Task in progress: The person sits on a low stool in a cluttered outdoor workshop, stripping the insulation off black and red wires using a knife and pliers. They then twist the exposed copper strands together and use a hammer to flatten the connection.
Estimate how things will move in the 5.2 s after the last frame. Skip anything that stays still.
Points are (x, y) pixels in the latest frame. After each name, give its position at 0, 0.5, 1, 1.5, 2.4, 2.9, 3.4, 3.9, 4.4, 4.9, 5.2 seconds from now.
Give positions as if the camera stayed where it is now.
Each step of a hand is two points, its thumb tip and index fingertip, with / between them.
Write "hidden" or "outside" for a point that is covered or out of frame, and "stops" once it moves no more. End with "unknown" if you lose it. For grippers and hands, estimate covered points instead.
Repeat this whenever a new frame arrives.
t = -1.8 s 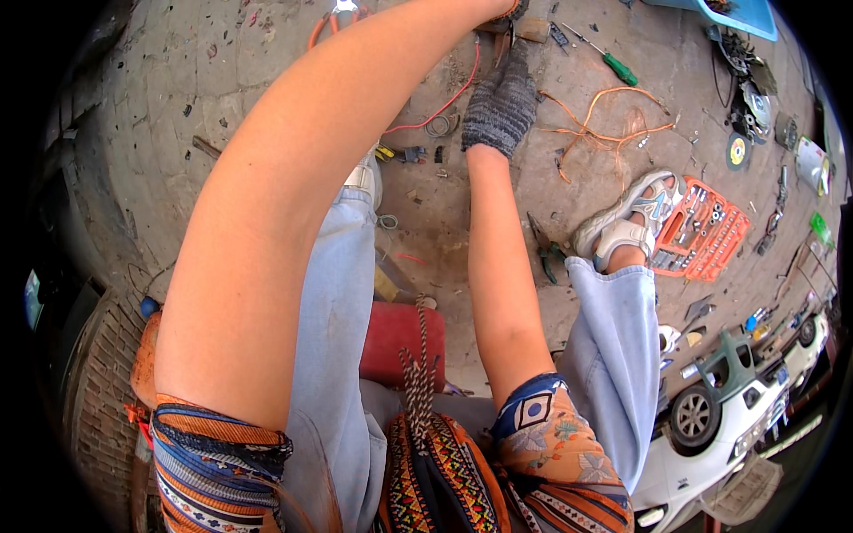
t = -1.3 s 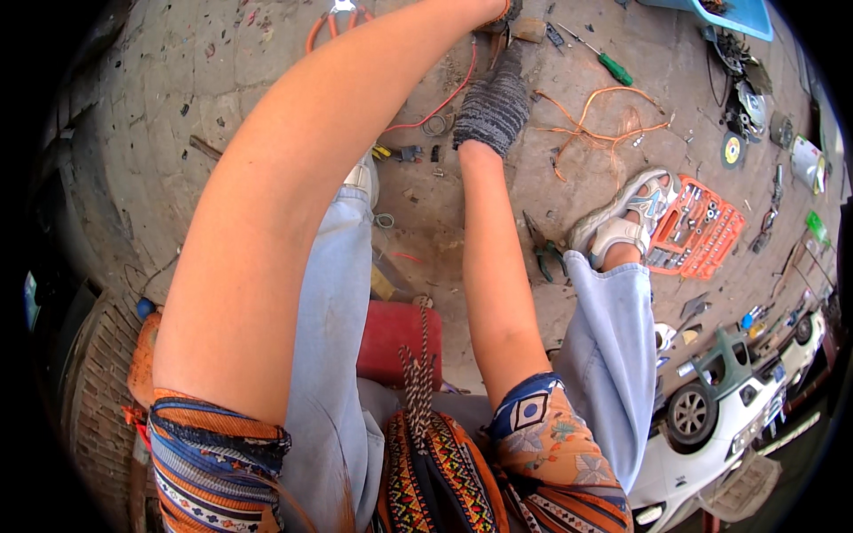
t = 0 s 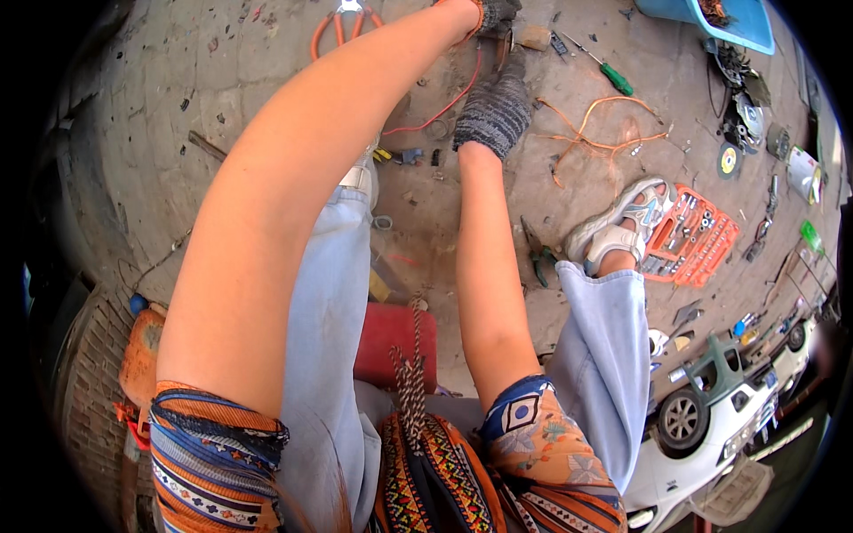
metal utility knife: (510, 43) (505, 42) (498, 41) (510, 42) (505, 43) (505, 48) (554, 85) (549, 88) (541, 93) stops
copper wire strands: hidden hidden hidden hidden hidden hidden (513, 60) (481, 73) (474, 121) (475, 116) (503, 139)
pale pink wire insulation: hidden hidden hidden hidden hidden hidden (513, 60) (481, 73) (474, 121) (475, 116) (503, 139)
left hand: (512, 10)/(509, 10) (501, 14)/(504, 10) (499, 11)/(500, 9) (502, 10)/(501, 7) (504, 15)/(504, 13) (503, 14)/(503, 12) (500, 17)/(502, 12) (483, 61)/(491, 52) (436, 98)/(458, 93) (435, 118)/(453, 86) (447, 143)/(475, 107)
right hand: (492, 80)/(512, 62) (486, 82)/(507, 63) (480, 83)/(505, 64) (496, 76)/(516, 56) (487, 77)/(504, 57) (487, 89)/(505, 70) (539, 101)/(553, 90) (490, 86)/(494, 78) (478, 141)/(466, 118) (472, 138)/(478, 127) (479, 158)/(490, 140)

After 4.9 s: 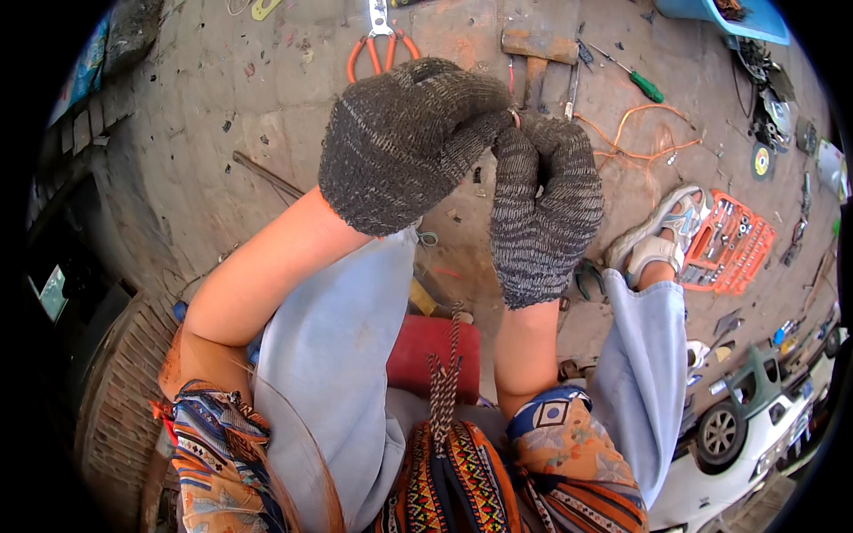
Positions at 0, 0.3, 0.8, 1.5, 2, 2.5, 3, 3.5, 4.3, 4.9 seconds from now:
copper wire strands: (516, 120) (542, 139) (534, 148) (551, 145) (501, 167) (509, 213) (514, 258) (522, 220) (453, 251) (457, 253)
pale pink wire insulation: (516, 120) (542, 139) hidden hidden hidden (496, 308) (515, 310) (535, 223) (481, 303) (512, 269)
left hand: (480, 122)/(494, 93) (492, 144)/(515, 111) (475, 163)/(513, 129) (514, 151)/(533, 130) (465, 177)/(482, 138) (466, 271)/(493, 244) (468, 280)/(491, 258) (475, 234)/(491, 207) (425, 262)/(440, 240) (451, 283)/(475, 237)
right hand: (514, 140)/(519, 130) (521, 158)/(530, 140) (519, 167)/(537, 142) (559, 149)/(545, 147) (517, 160)/(524, 161) (488, 244)/(500, 205) (464, 242)/(469, 210) (522, 204)/(505, 183) (627, 176)/(605, 177) (455, 255)/(438, 221)

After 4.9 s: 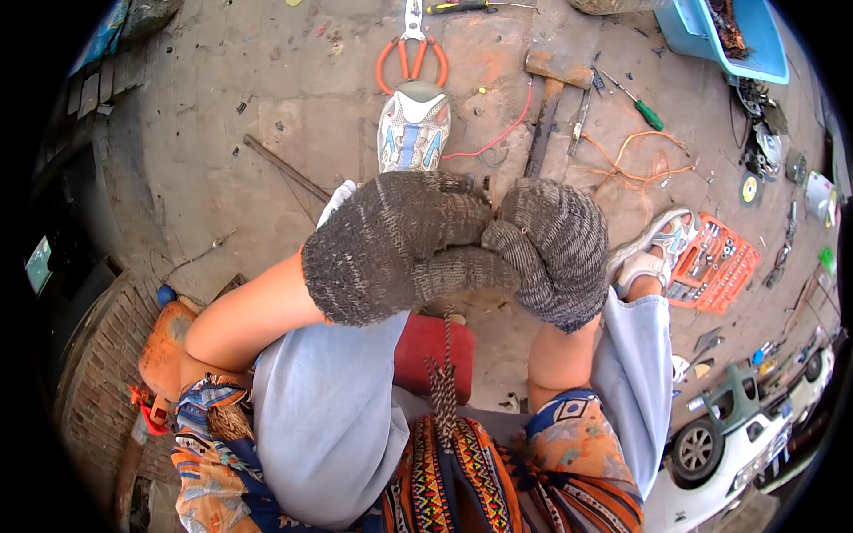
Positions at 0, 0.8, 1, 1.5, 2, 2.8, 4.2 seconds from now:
copper wire strands: (487, 253) (496, 256) (555, 239) (426, 236) (487, 239) (492, 206) hidden
pale pink wire insulation: (530, 270) (572, 226) (683, 193) hidden hidden hidden hidden
red insulated wire: (501, 136) (501, 136) (501, 136) (501, 136) (501, 136) hidden (519, 104)
left hand: (478, 280)/(501, 240) (422, 299)/(453, 279) (427, 289)/(453, 266) (400, 277)/(411, 263) (425, 285)/(430, 273) (467, 154)/(504, 163) (503, 120)/(496, 108)
right hand: (479, 255)/(468, 223) (620, 193)/(611, 242) (727, 168)/(715, 183) (771, 224)/(769, 216) (544, 267)/(545, 211) (483, 259)/(468, 245) (630, 151)/(644, 145)

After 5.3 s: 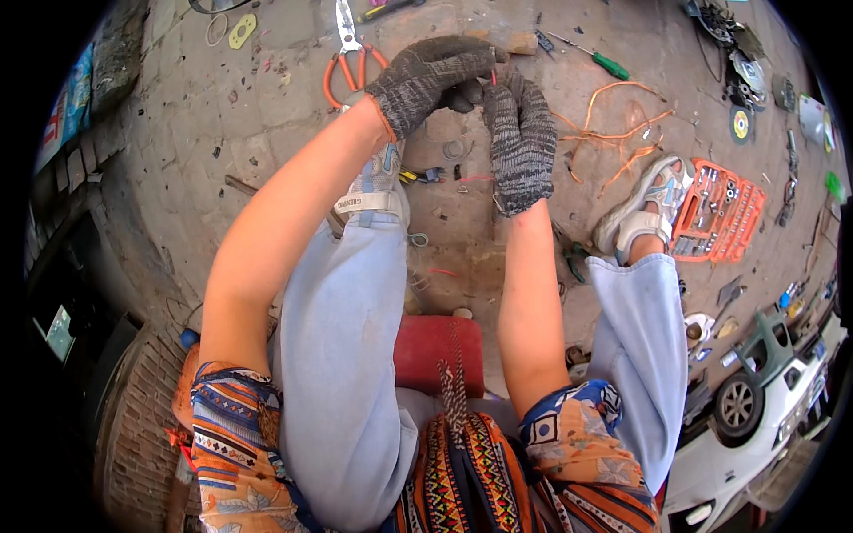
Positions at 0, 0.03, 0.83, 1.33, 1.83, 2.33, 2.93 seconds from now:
metal utility knife: hidden hidden (529, 75) (540, 57) (501, 56) stops
red insulated wire: (493, 77) (494, 74) (509, 69) (502, 95) (482, 144) (499, 129) (498, 125)
left hand: (479, 58)/(492, 62) (478, 52)/(495, 61) (519, 43)/(512, 46) (494, 36)/(499, 31) (491, 33)/(494, 28) (485, 45)/(486, 28) (482, 37)/(483, 24)
right hand: (496, 105)/(504, 82) (500, 100)/(505, 82) (514, 80)/(523, 76) (526, 59)/(535, 58) (491, 61)/(501, 63) (489, 56)/(500, 53) (492, 61)/(501, 55)

